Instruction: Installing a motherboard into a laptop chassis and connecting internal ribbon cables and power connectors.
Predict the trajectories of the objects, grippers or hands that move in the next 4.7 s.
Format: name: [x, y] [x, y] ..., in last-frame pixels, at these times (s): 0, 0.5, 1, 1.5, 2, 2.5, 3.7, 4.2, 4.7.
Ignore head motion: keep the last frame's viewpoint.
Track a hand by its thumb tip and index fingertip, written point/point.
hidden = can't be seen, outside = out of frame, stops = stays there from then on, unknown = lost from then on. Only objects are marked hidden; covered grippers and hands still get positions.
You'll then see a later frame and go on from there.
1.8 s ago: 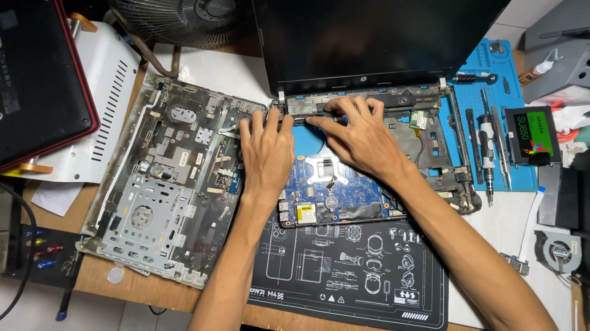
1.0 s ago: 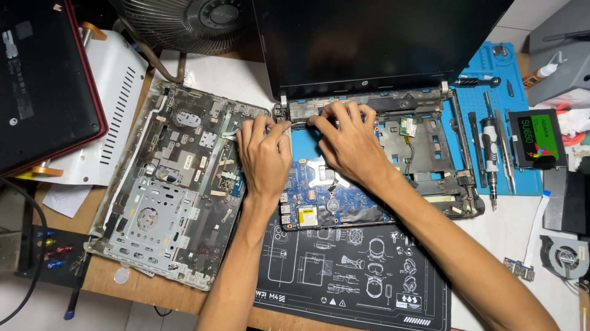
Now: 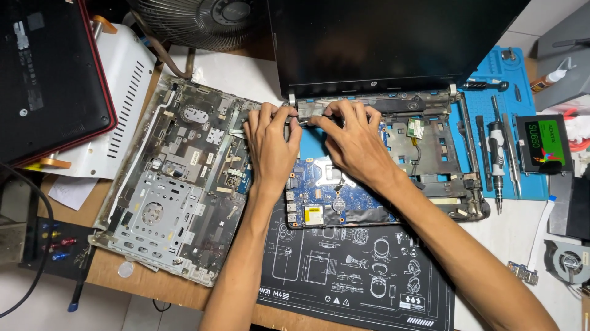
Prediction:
small green and white wireless card: [415, 129] [415, 129] [415, 129] [415, 129] [415, 129] [415, 129] [415, 129] [431, 144] [356, 154]
thin black cable: [305, 123] [303, 121] [310, 122] [310, 122] [315, 119] [323, 120] [314, 124] stops
left hand: [292, 122]/[294, 119] [293, 123]/[295, 119] [294, 130]/[301, 127] [295, 132]/[302, 126] [298, 132]/[307, 125] [318, 142]/[324, 128] [426, 221]/[417, 212] [371, 172]/[370, 171] [293, 182]/[304, 174]
right hand: [329, 137]/[316, 124] [328, 131]/[311, 123] [333, 136]/[322, 127] [331, 135]/[321, 122] [331, 136]/[322, 123] [359, 122]/[350, 108] [502, 65]/[489, 93] [427, 155]/[426, 142] [363, 167]/[359, 152]

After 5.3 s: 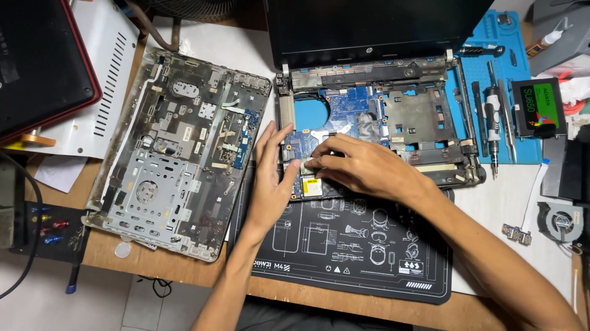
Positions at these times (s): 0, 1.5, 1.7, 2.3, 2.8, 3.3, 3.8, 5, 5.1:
left hand: [297, 161]/[292, 124] [323, 150]/[334, 122] [377, 135]/[384, 125] [471, 122]/[473, 116] [465, 111]/[472, 106] [464, 109]/[479, 105] [480, 129]/[501, 131] [461, 100]/[472, 88] [461, 92]/[471, 81]
right hand: [324, 176]/[318, 170] [364, 152]/[359, 141] [448, 105]/[446, 92] [536, 103]/[521, 99] [554, 108]/[535, 110] [547, 107]/[526, 115] [579, 110]/[553, 117] [476, 58]/[478, 40] [469, 60]/[471, 45]

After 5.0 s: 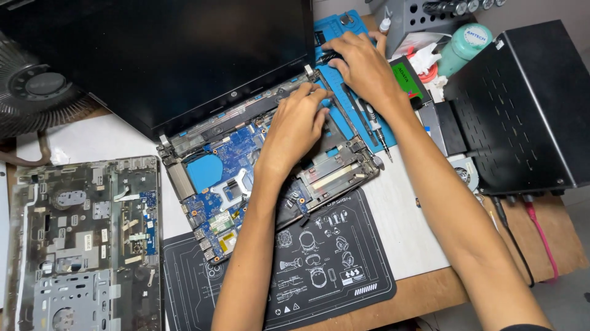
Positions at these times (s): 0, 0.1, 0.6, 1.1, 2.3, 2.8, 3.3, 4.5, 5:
black precision screwdriver with silver cap: [327, 56] [327, 57] [341, 55] [307, 127] [219, 153] [223, 160] [173, 177] [178, 202] [179, 202]
left hand: [324, 109]/[330, 94] [318, 104]/[324, 90] [307, 96]/[313, 83] [287, 130]/[291, 125] [191, 184]/[193, 185] [194, 187]/[197, 189] [138, 210]/[145, 194] [133, 220]/[171, 195] [132, 222]/[170, 195]
right hand: [331, 62]/[324, 47] [328, 65]/[323, 52] [340, 64]/[344, 46] [305, 135]/[304, 125] [210, 167]/[206, 148] [209, 175]/[212, 155] [174, 191]/[176, 151] [185, 217]/[169, 206] [189, 215]/[168, 204]

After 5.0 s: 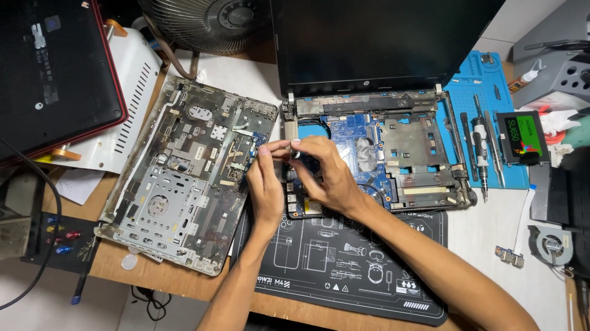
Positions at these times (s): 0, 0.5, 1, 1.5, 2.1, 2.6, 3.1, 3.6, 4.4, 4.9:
black precision screwdriver with silver cap: [295, 151] [293, 150] [291, 151] [287, 154] [289, 153] [304, 141] [323, 130] [322, 130] [316, 134] [315, 134]
left hand: [260, 148]/[290, 143] [260, 148]/[291, 144] [260, 149]/[290, 144] [257, 150]/[287, 142] [259, 149]/[289, 144] [274, 146]/[292, 143] [295, 153]/[298, 145] [297, 154]/[300, 146] [292, 152]/[296, 144] [291, 152]/[296, 147]
right hand: [295, 165]/[293, 147] [292, 164]/[290, 145] [292, 165]/[285, 146] [290, 168]/[281, 149] [291, 166]/[287, 145] [297, 155]/[304, 129] [310, 141]/[318, 127] [309, 141]/[315, 128] [305, 145]/[307, 132] [306, 146]/[308, 133]

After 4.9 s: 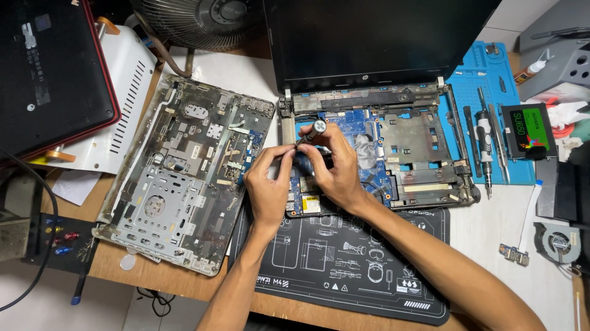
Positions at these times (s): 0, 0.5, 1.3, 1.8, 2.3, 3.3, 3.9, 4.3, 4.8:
black precision screwdriver with silver cap: [313, 132] [312, 134] [313, 135] [317, 136] [320, 139] [324, 138] [326, 136] [324, 136] [331, 133]
left hand: [288, 150]/[294, 146] [290, 153]/[296, 147] [291, 152]/[296, 145] [282, 148]/[285, 143] [280, 144]/[284, 142] [283, 147]/[290, 147] [287, 147]/[292, 149] [284, 147]/[292, 149] [279, 142]/[287, 135]
right hand: [304, 145]/[305, 131] [305, 145]/[305, 133] [305, 145]/[306, 134] [307, 143]/[312, 133] [309, 146]/[316, 135] [311, 145]/[322, 133] [314, 142]/[324, 130] [314, 144]/[321, 131] [320, 140]/[328, 127]

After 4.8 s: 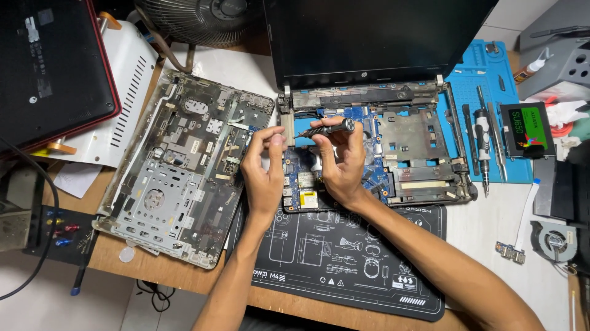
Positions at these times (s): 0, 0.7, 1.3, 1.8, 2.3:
open HP laptop with blue motherboard: [367, 104] [368, 104] [370, 102] [375, 96] [378, 93]
black precision screwdriver with silver cap: [328, 129] [331, 127] [338, 120] [343, 110] [325, 126]
left hand: [276, 136]/[284, 130] [274, 68]/[269, 47] [276, 59]/[278, 51] [288, 46]/[289, 38] [73, 259]/[50, 247]
right hand: [317, 135]/[325, 122] [322, 135]/[329, 123] [329, 127]/[338, 115] [337, 117]/[341, 104] [318, 140]/[339, 111]

